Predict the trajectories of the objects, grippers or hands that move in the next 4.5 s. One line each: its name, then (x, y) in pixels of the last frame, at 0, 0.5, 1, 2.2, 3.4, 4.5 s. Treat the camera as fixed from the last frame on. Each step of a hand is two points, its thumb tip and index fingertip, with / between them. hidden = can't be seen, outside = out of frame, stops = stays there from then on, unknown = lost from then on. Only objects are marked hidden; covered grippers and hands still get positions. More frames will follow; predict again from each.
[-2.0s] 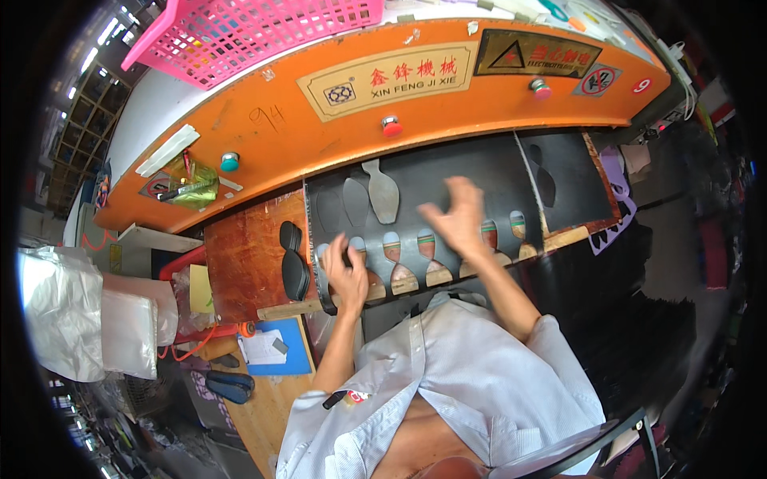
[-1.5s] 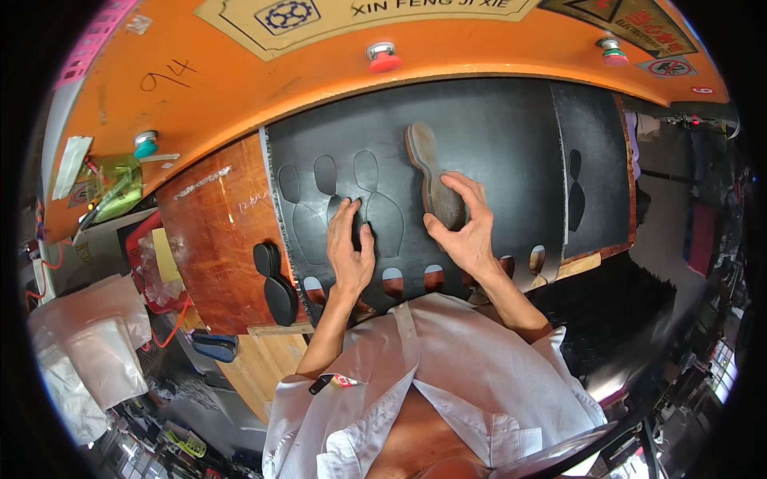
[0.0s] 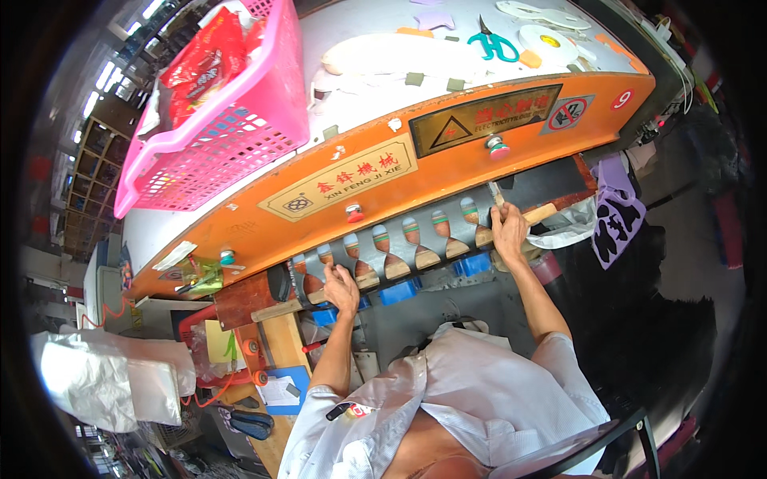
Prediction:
sole-shaped metal cutting die: hidden (379, 221) (386, 260) (414, 240) (404, 223) (441, 248)
black sheet with sole cutouts: (401, 237) (395, 254) (403, 280) (408, 278) (403, 261) (409, 271)
reddish wooden sliding board: (246, 299) (248, 316) (262, 322) (257, 326) (257, 312) (260, 319)
left hand: (339, 266)/(331, 263) (351, 281)/(340, 275) (376, 284)/(370, 266) (381, 301)/(375, 296) (375, 290)/(373, 292) (391, 343)/(389, 344)
right hand: (496, 208)/(503, 205) (503, 230)/(507, 231) (386, 287)/(396, 260) (510, 189)/(512, 191) (446, 272)/(451, 263) (442, 277)/(452, 252)

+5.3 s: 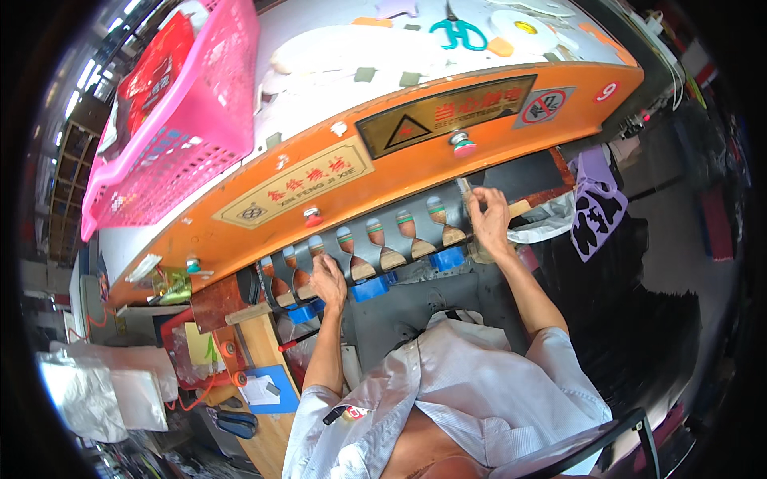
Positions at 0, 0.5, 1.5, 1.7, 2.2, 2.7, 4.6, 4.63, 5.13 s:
sole-shaped metal cutting die: hidden hidden (451, 243) (438, 250) (434, 207) hidden (444, 223) (446, 225) (457, 231)
black sheet with sole cutouts: (369, 242) (362, 239) (374, 271) (374, 271) (375, 253) (369, 231) (379, 267) stops
reddish wooden sliding board: (218, 303) (220, 310) (234, 316) (234, 316) (228, 308) (216, 298) (235, 308) stops
left hand: (326, 256)/(327, 259) (326, 252)/(327, 256) (364, 366)/(361, 363) (362, 359)/(358, 356) (345, 299)/(345, 301) (322, 249)/(323, 253) (357, 349)/(355, 348) stops
right hand: (471, 197)/(474, 195) (464, 214)/(469, 217) (449, 274)/(458, 249) (440, 276)/(450, 251) (462, 188)/(465, 184) (467, 193)/(470, 190) (452, 240)/(448, 232) (453, 238)/(452, 227) (458, 250)/(469, 241)

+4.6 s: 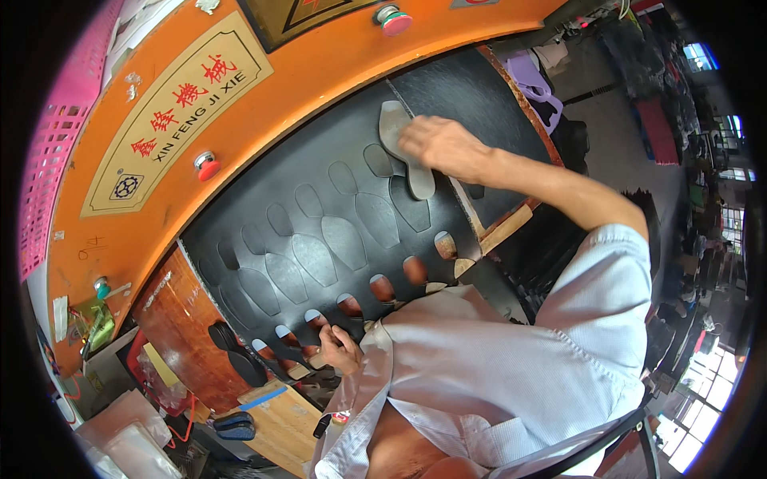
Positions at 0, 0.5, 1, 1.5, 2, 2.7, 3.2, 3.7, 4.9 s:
sole-shaped metal cutting die: (404, 147) (417, 154) (420, 152) (404, 139) (383, 126) hidden hidden (379, 112) (497, 172)
black sheet with sole cutouts: (330, 222) (330, 222) (330, 222) (328, 221) (311, 218) (307, 182) (291, 189) (310, 205) (350, 236)
reddish wooden sliding board: (186, 329) (186, 329) (186, 329) (186, 338) (179, 340) hidden hidden (175, 333) (206, 355)
left hand: (333, 326)/(331, 324) (331, 327)/(329, 326) (332, 327)/(328, 325) (318, 317)/(317, 317) (289, 278)/(287, 280) (239, 221)/(239, 225) (238, 215)/(239, 218) (285, 262)/(281, 259) (416, 228)/(402, 199)
right hand: (417, 162)/(413, 149) (423, 176)/(434, 162) (429, 177)/(439, 165) (422, 178)/(431, 153) (381, 144)/(391, 120) (375, 87)/(381, 94) (339, 164)/(349, 151) (389, 204)/(396, 192) (496, 209)/(503, 199)

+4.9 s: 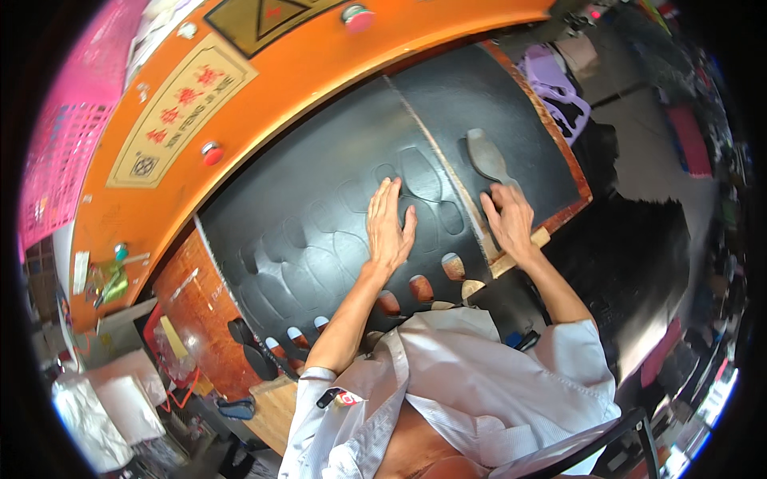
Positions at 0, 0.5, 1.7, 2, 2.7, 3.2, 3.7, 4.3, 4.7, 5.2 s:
sole-shaped metal cutting die: (493, 164) (496, 165) (492, 146) (492, 139) (332, 192) (332, 186) (253, 228) (218, 235) (219, 238) (219, 242)
black sheet with sole cutouts: (342, 216) (333, 233) (342, 228) (344, 236) (335, 233) (336, 234) (325, 226) (319, 228) (321, 233) (342, 234)
reddish wooden sliding board: (198, 311) (198, 311) (198, 311) (198, 311) (198, 311) (198, 311) (198, 311) (198, 311) (205, 318) (206, 332)
left hand: (406, 212)/(394, 184) (278, 357)/(274, 356) (280, 345)/(293, 350) (280, 345)/(293, 348) (284, 344)/(297, 348) (292, 347)/(301, 352) (302, 353)/(307, 358) (308, 353)/(309, 352) (301, 348)/(303, 347) (273, 329)/(276, 326)
right hand: (488, 201)/(497, 191) (481, 212)/(482, 218) (486, 154)/(506, 132) (486, 151)/(509, 128) (362, 190)/(328, 193) (343, 215)/(341, 179) (276, 256)/(266, 227) (234, 260)/(225, 237) (234, 256)/(231, 231) (475, 107)/(470, 102)

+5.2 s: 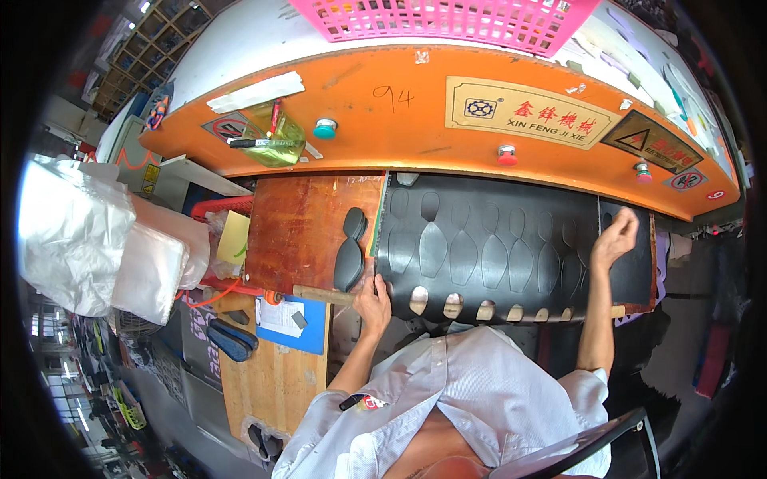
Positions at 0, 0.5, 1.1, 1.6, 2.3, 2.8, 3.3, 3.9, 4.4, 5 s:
sole-shaped metal cutting die: (407, 178) hidden hidden (405, 194) (430, 199) (434, 171) hidden hidden (433, 174) (462, 187)
black sheet with sole cutouts: (491, 245) (496, 222) (490, 227) (482, 259) (478, 263) (463, 237) (482, 205) (485, 208) (479, 237) (473, 251)
reddish wooden sliding board: (309, 234) (307, 211) (302, 220) (308, 242) (316, 236) (300, 231) (304, 196) (310, 197) (319, 215) (323, 213)
left hand: (379, 277)/(378, 278) (380, 231)/(381, 242) (382, 237)/(381, 245) (376, 314)/(374, 317) (371, 337)/(371, 337) (386, 270)/(384, 275) (384, 216)/(384, 224) (382, 212)/(381, 221) (376, 284)/(373, 284) (366, 325)/(366, 328)
right hand: (624, 210)/(620, 208) (624, 223)/(621, 225) (595, 261)/(591, 269) (413, 229)/(440, 204) (419, 225)/(438, 206) (581, 177)/(576, 174) (616, 183)/(614, 179) (589, 235)/(586, 246) (484, 216)/(510, 199) (450, 210)/(469, 192)

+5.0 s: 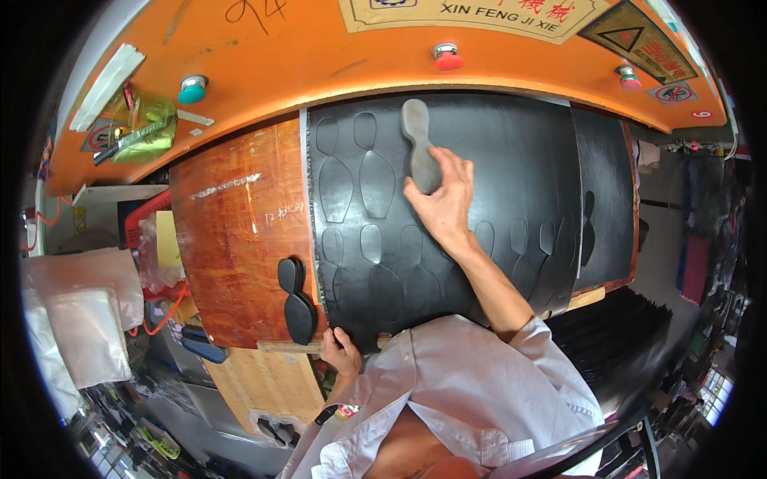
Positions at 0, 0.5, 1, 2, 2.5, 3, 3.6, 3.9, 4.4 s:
sole-shaped metal cutting die: (421, 146) (413, 117) (413, 112) (412, 101) (415, 144) (445, 130) hidden hidden hidden
black sheet with sole cutouts: (443, 210) (451, 185) (446, 156) (453, 179) (444, 204) (442, 201) (448, 162) (444, 144) (450, 144)
reddish wooden sliding board: (240, 234) (230, 228) (217, 194) (227, 243) (244, 233) (241, 230) (226, 206) (212, 191) (210, 205)
left hand: (338, 328)/(338, 329) (327, 276)/(328, 277) (308, 192)/(311, 199) (324, 236)/(318, 229) (334, 324)/(334, 323) (329, 315)/(330, 315) (313, 219)/(314, 224) (302, 172)/(303, 185) (300, 162)/(301, 170)
right hand: (409, 180)/(432, 149) (436, 132)/(453, 115) (618, 104)/(613, 105) (580, 203)/(580, 204) (403, 180)/(424, 146) (431, 164)/(451, 134) (625, 92)/(621, 93) (607, 125)/(605, 124) (571, 155)/(566, 158)

